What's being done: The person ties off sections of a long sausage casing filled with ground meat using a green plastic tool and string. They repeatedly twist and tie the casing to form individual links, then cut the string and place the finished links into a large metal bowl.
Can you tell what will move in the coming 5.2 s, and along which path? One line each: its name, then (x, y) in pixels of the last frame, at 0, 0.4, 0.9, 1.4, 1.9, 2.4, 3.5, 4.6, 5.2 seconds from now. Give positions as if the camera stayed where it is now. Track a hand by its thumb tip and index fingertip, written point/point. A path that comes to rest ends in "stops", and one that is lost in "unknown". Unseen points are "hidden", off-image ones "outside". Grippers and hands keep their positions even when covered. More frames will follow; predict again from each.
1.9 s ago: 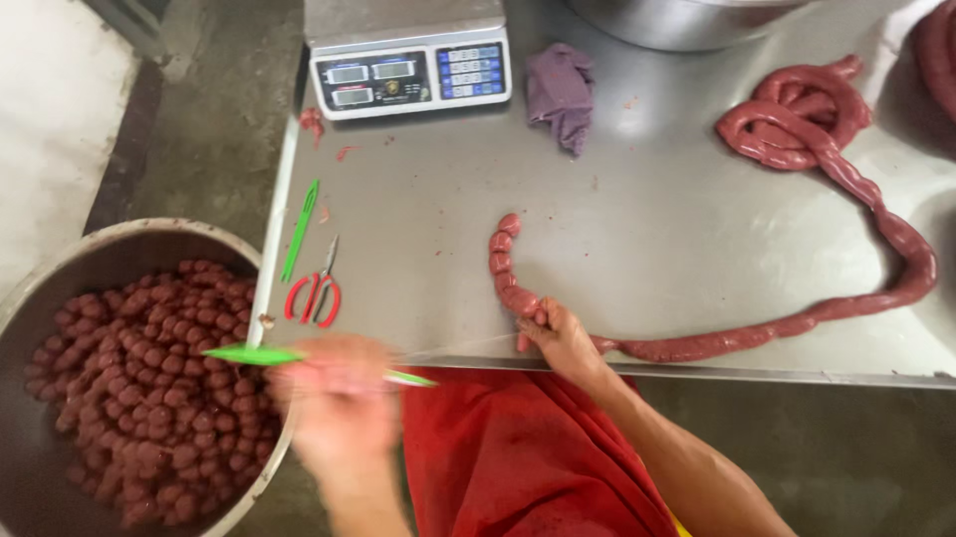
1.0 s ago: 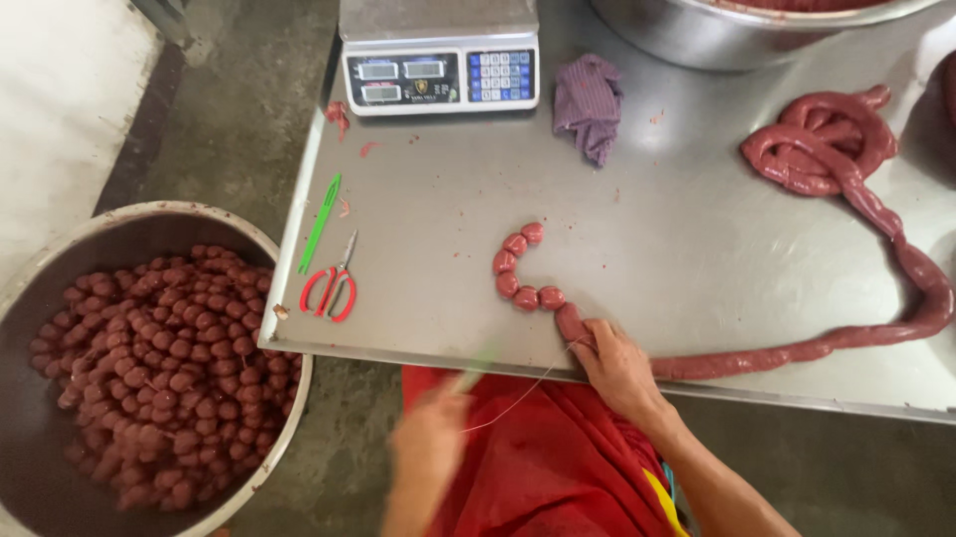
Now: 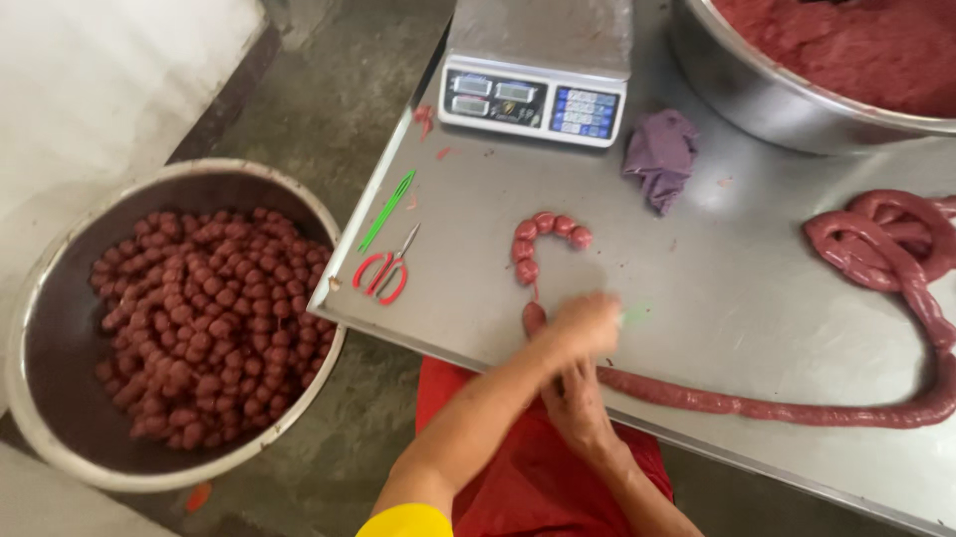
long filled sausage casing: (814, 413) (807, 422) (852, 408) (854, 405) (833, 414) (857, 412) (819, 433) (825, 438) (837, 447)
green netting needle with white string: (615, 324) (492, 328) (538, 326) (526, 317) (516, 307) (516, 307) (558, 303) (493, 496) (455, 349)
left hand: (618, 337)/(617, 324) (482, 329)/(500, 314) (530, 335)/(536, 324) (524, 326)/(527, 308) (779, 411)/(781, 401) (719, 377)/(713, 348) (561, 309)/(562, 297) (497, 487)/(527, 495) (448, 372)/(452, 337)
right hand: (544, 377)/(550, 345) (559, 368)/(550, 342) (648, 412)/(645, 404) (639, 395)/(636, 384) (760, 451)/(763, 436) (762, 422)/(773, 425) (556, 341)/(572, 326) (568, 324)/(581, 316) (563, 343)/(581, 320)

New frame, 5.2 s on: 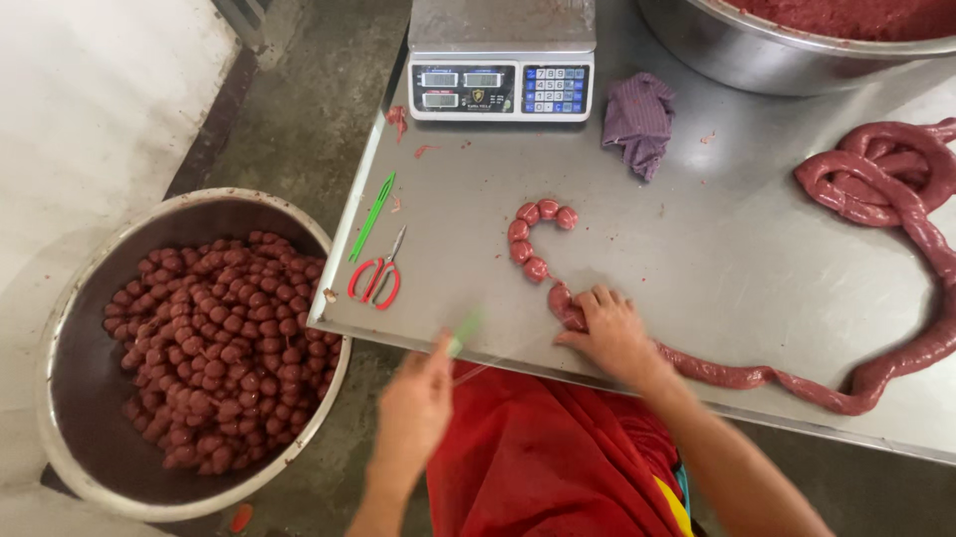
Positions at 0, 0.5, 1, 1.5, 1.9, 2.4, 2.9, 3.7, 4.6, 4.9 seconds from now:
long filled sausage casing: (844, 403) (848, 388) (842, 395) (851, 392) (844, 389) (854, 399) (850, 393) (823, 394) (848, 392) (849, 384)
chain of tied sausage links: (518, 231) (518, 231) (518, 231) (518, 231) (518, 231) (518, 231) (518, 231) (518, 231) (533, 257) (532, 255)
green netting needle with white string: (450, 348) (579, 285) (486, 323) (517, 330) (474, 438) (482, 354) (609, 295) (563, 304) (420, 404) (470, 319)
left hand: (446, 370)/(446, 335) (585, 296)/(574, 283) (493, 326)/(495, 319) (532, 334)/(541, 321) (488, 455)/(497, 456) (466, 377)/(476, 339) (597, 308)/(593, 306) (541, 352)/(547, 312) (450, 409)/(470, 393) (467, 346)/(470, 319)
right hand: (560, 327)/(576, 303) (549, 366)/(546, 333) (563, 351)/(552, 327) (545, 338)/(561, 326) (543, 338)/(552, 328) (579, 333)/(591, 314) (568, 383)/(562, 351) (571, 358)/(565, 336) (561, 348)/(571, 345) (592, 322)/(593, 320)

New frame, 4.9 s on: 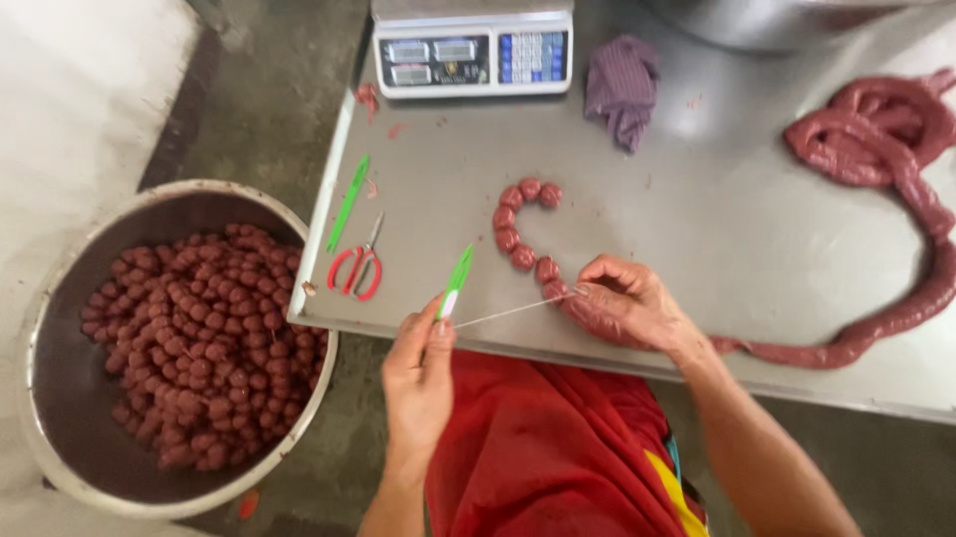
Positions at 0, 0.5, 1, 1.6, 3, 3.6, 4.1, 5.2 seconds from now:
long filled sausage casing: (844, 352) (821, 341) (739, 328) (761, 320) (805, 327) (844, 310) stops
chain of tied sausage links: (506, 237) (498, 206) (488, 177) (492, 157) (516, 175) (511, 180) stops
green netting needle with white string: (447, 304) (550, 281) (550, 281) (550, 281) (550, 281) (580, 253) (533, 270) (445, 227)
empty green netting needle: (348, 203) (348, 203) (348, 203) (345, 176) stops
left hand: (446, 332)/(448, 303) (540, 251)/(518, 218) (397, 186)/(397, 179) (395, 176)/(383, 172) (428, 232)/(435, 219) (595, 250)/(589, 242) (524, 271)/(524, 255) (458, 248)/(467, 221)
right hand: (578, 297)/(579, 294) (570, 310)/(576, 293) (542, 309)/(552, 271) (539, 310)/(548, 275) (550, 307)/(553, 281) (541, 335)/(540, 295) (551, 305)/(545, 282) (534, 265)/(544, 260)

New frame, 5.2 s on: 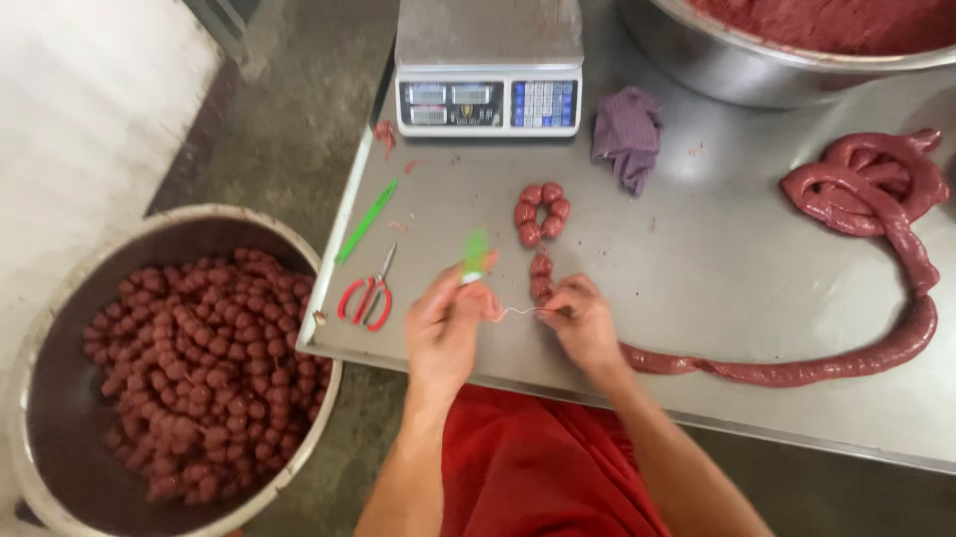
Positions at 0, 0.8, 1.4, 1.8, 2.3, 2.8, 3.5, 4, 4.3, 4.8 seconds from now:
long filled sausage casing: (851, 367) (871, 353) (863, 362) (861, 347) (869, 366) (871, 353) (844, 340) (851, 334) (859, 336) (862, 340)
chain of tied sausage links: (530, 237) (530, 241) (534, 239) (535, 239) (543, 253) (541, 251) (533, 246) (536, 241) (541, 249) (542, 253)
green netting needle with white string: (471, 274) (632, 280) (562, 307) (565, 323) (561, 335) (522, 401) (628, 280) (550, 302) (531, 389) outside
left hand: (477, 292)/(486, 267) (622, 293)/(617, 284) (571, 321)/(569, 298) (570, 341)/(573, 336) (564, 350)/(564, 330) (515, 410)/(515, 391) (639, 292)/(626, 290) (551, 332)/(550, 305) (552, 400)/(555, 395) (356, 528)/(390, 511)
right hand: (546, 309)/(555, 304) (570, 367)/(570, 334) (573, 347)/(586, 325) (566, 336)/(582, 330) (574, 336)/(575, 329) (596, 345)/(609, 323) (560, 369)/(563, 332) (567, 355)/(569, 333) (562, 350)/(578, 343) (560, 353)/(562, 353)

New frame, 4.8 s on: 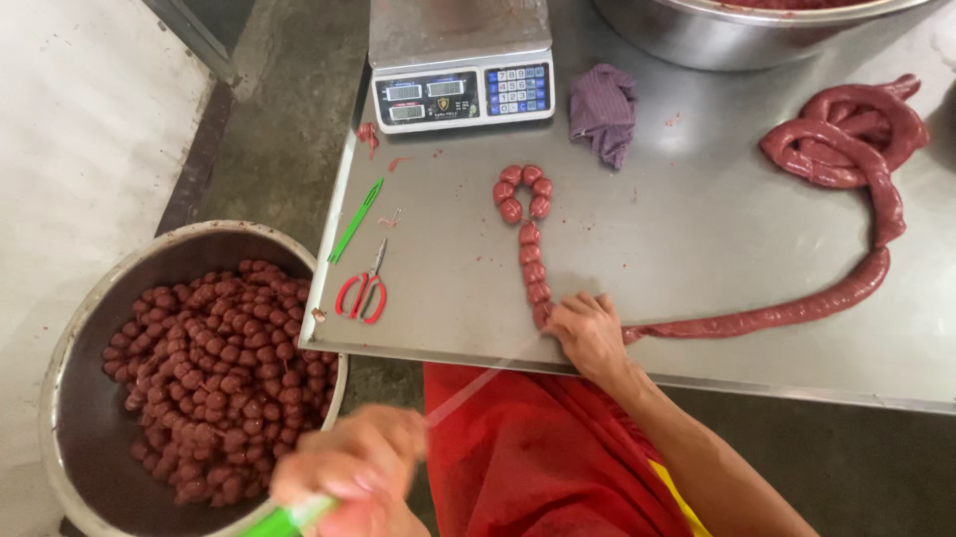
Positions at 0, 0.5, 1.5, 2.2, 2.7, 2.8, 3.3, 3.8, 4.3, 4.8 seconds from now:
long filled sausage casing: (844, 295) (862, 291) (850, 285) (852, 273) (848, 286) (845, 276) (767, 272) (741, 261) (743, 282) (760, 273)
chain of tied sausage links: (529, 234) (530, 224) (521, 233) (521, 236) (520, 248) (522, 240) (535, 245) (511, 242) (509, 258) (529, 241)
green netting needle with white string: (306, 512) (553, 334) (577, 317) (569, 376) (428, 390) (376, 379) (491, 414) (518, 329) (588, 378) (363, 364)
left hand: (350, 497)/(382, 480) (548, 361)/(555, 319) (571, 324)/(571, 301) (580, 399)/(596, 398) (432, 409)/(453, 383) (374, 393)/(392, 371) (503, 413)/(504, 408) (533, 334)/(521, 311) (591, 387)/(587, 368) (378, 371)/(377, 380)
right hand: (553, 331)/(555, 332) (585, 316)/(589, 306) (595, 348)/(585, 329) (576, 334)/(594, 313) (585, 325)/(595, 317) (585, 327)/(597, 328) (551, 338)/(550, 334) (538, 340)/(528, 336) (557, 334)/(541, 339) (552, 325)/(553, 334)

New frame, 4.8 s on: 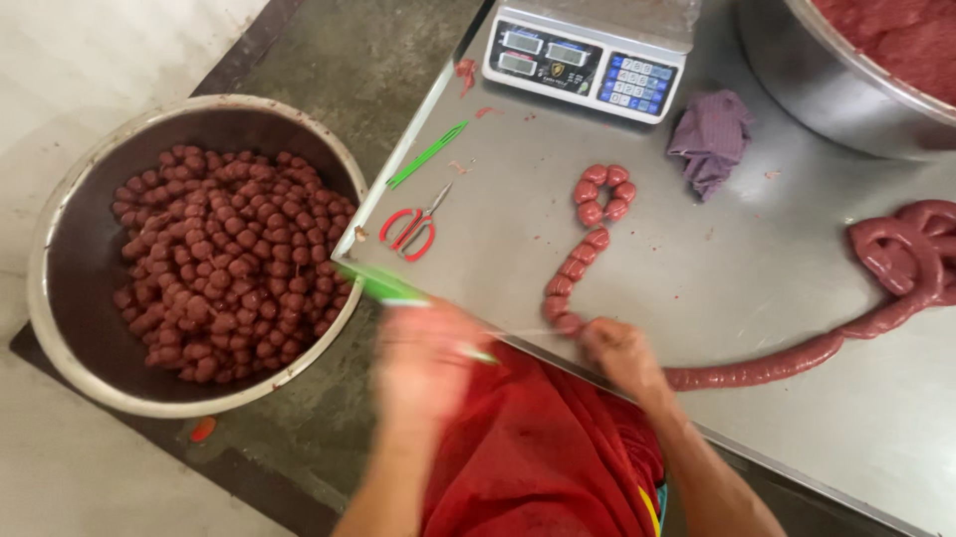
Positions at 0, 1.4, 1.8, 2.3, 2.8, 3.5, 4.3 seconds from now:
long filled sausage casing: (822, 348) (822, 350) (815, 330) (823, 324) (813, 348) (812, 342) (796, 319)
chain of tied sausage links: (593, 242) (594, 240) (585, 233) (589, 230) (585, 238) (590, 233) (583, 224)
green netting needle with white string: (415, 309) (506, 322) (538, 324) (558, 363) (490, 273) stops
red-handled scissors: (417, 224) (417, 224) (417, 224) (417, 224) (422, 220) (544, 363) (424, 238)
left hand: (429, 320)/(426, 329) (510, 340)/(517, 335) (556, 321)/(562, 312) (569, 372)/(570, 366) (437, 240)/(430, 211) (546, 387)/(561, 355) (428, 253)/(424, 223)
right hand: (588, 331)/(584, 340) (581, 318)/(582, 324) (608, 351)/(626, 317) (585, 324)/(574, 329) (593, 320)/(579, 319) (597, 336)/(584, 322) (631, 192)/(641, 178)

